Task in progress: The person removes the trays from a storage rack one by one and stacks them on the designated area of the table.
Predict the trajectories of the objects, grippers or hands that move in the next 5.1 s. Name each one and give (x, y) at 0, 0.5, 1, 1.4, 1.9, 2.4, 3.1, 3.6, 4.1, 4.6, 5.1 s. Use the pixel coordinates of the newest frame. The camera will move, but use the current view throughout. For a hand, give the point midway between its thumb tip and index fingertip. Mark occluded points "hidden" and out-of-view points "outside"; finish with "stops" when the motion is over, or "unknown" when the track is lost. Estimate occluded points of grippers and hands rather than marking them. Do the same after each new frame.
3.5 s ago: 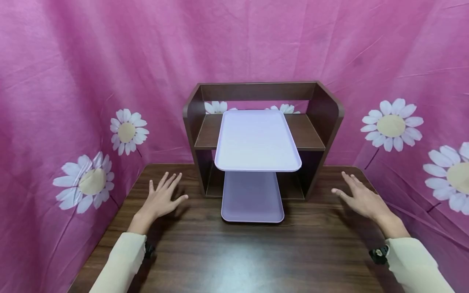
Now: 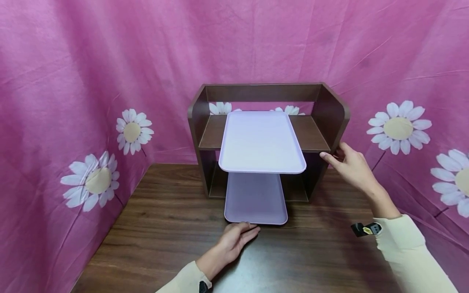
left hand: (256, 228) (247, 218) (244, 214) (243, 212) (243, 214) (238, 211) (234, 210) (229, 205) (225, 203) (222, 202) (218, 202)

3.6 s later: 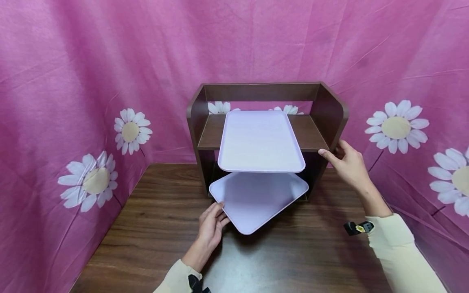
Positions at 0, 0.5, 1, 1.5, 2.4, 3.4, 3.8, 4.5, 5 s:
lavender plastic tray: (257, 196) (258, 198) (260, 199) (260, 201) (259, 206) (258, 215) (259, 218) (261, 230) (262, 233)
left hand: (229, 205) (224, 203) (221, 202) (218, 202) (212, 202) (214, 208) (216, 211) (220, 219) (224, 223)

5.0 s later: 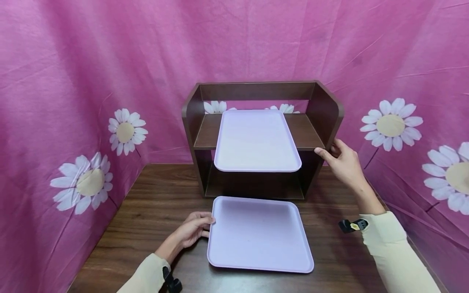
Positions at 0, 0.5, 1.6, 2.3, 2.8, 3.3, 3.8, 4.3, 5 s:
left hand: (221, 223) (221, 225) (218, 227) (216, 210) (226, 197) (234, 184) (248, 179) (257, 171) (250, 162)

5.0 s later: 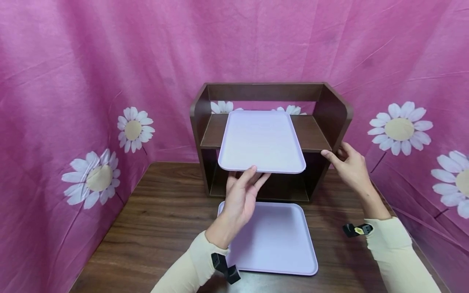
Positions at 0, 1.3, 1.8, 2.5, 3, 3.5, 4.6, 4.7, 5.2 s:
lavender plastic tray: (261, 141) (251, 140) (251, 141) (258, 140) (261, 140) (265, 142) (271, 143) (272, 144) (275, 151)
left hand: (256, 162) (239, 162) (233, 163) (232, 160) (229, 160) (224, 158) (215, 152) stops
right hand: (335, 148) (335, 149) (335, 149) (334, 148) (335, 149) (334, 149) (337, 148) (338, 149) (345, 153)

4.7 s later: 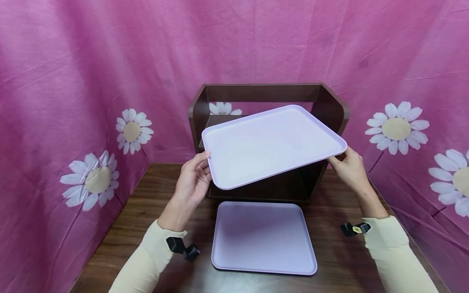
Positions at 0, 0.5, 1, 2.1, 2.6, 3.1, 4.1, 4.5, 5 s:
lavender plastic tray: (270, 144) (273, 151) (270, 162) (271, 195) (267, 206) (266, 217) (264, 231) stops
left hand: (213, 152) (211, 153) (208, 161) (214, 188) (213, 198) (215, 209) (220, 224) stops

